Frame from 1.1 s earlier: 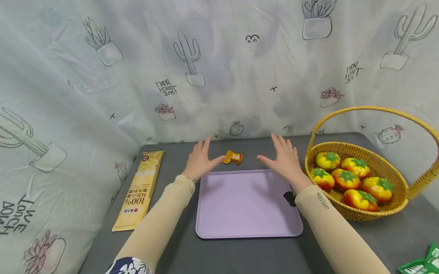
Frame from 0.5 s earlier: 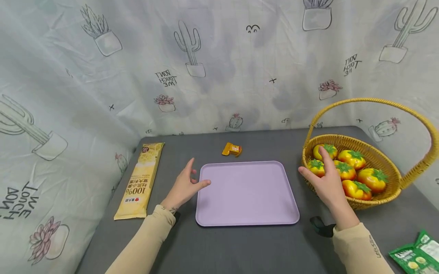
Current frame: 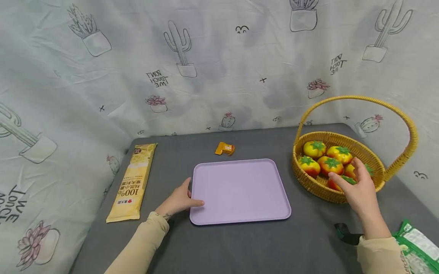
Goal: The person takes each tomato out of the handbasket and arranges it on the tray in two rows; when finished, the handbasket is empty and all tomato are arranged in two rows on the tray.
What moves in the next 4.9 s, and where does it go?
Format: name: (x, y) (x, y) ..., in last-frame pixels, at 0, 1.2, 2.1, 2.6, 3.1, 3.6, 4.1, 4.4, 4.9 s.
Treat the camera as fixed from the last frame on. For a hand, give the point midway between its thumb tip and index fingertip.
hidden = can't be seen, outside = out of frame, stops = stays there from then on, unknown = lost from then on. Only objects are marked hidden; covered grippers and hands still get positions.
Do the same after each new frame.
red-yellow tomato: (340, 183) hidden (212, 170) (209, 173) stops
red-yellow tomato: (309, 167) (309, 167) (309, 167) (309, 167) (309, 167) (307, 165) (306, 163) (311, 155) (271, 147)

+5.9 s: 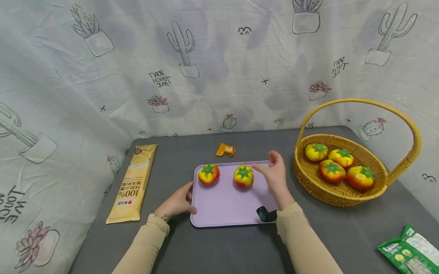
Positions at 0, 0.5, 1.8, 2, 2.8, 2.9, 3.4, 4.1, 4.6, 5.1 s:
red-yellow tomato: (331, 172) (331, 172) (322, 152) (298, 153) (268, 174) (270, 174) stops
red-yellow tomato: (316, 152) (316, 152) (316, 152) (316, 152) (316, 152) (316, 152) (316, 152) (314, 155) (316, 146) (303, 136)
right hand: (261, 159) (331, 154) (322, 152) (298, 154) (269, 175) (272, 169) (324, 131) (315, 154) (317, 146) (302, 135)

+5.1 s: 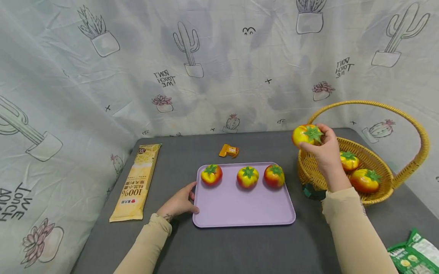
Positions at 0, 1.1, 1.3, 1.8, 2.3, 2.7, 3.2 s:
red-yellow tomato: (307, 136) (217, 201) stops
red-yellow tomato: (348, 161) (348, 161) (348, 161) (348, 161) (350, 168) (346, 166) (342, 145)
right hand: (306, 135) (217, 197) (231, 177) (340, 124) (356, 151) (345, 164) (336, 140)

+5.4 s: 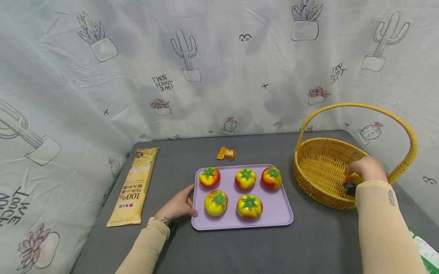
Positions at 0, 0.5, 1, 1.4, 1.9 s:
red-yellow tomato: hidden (348, 177) (333, 145) (284, 188) hidden

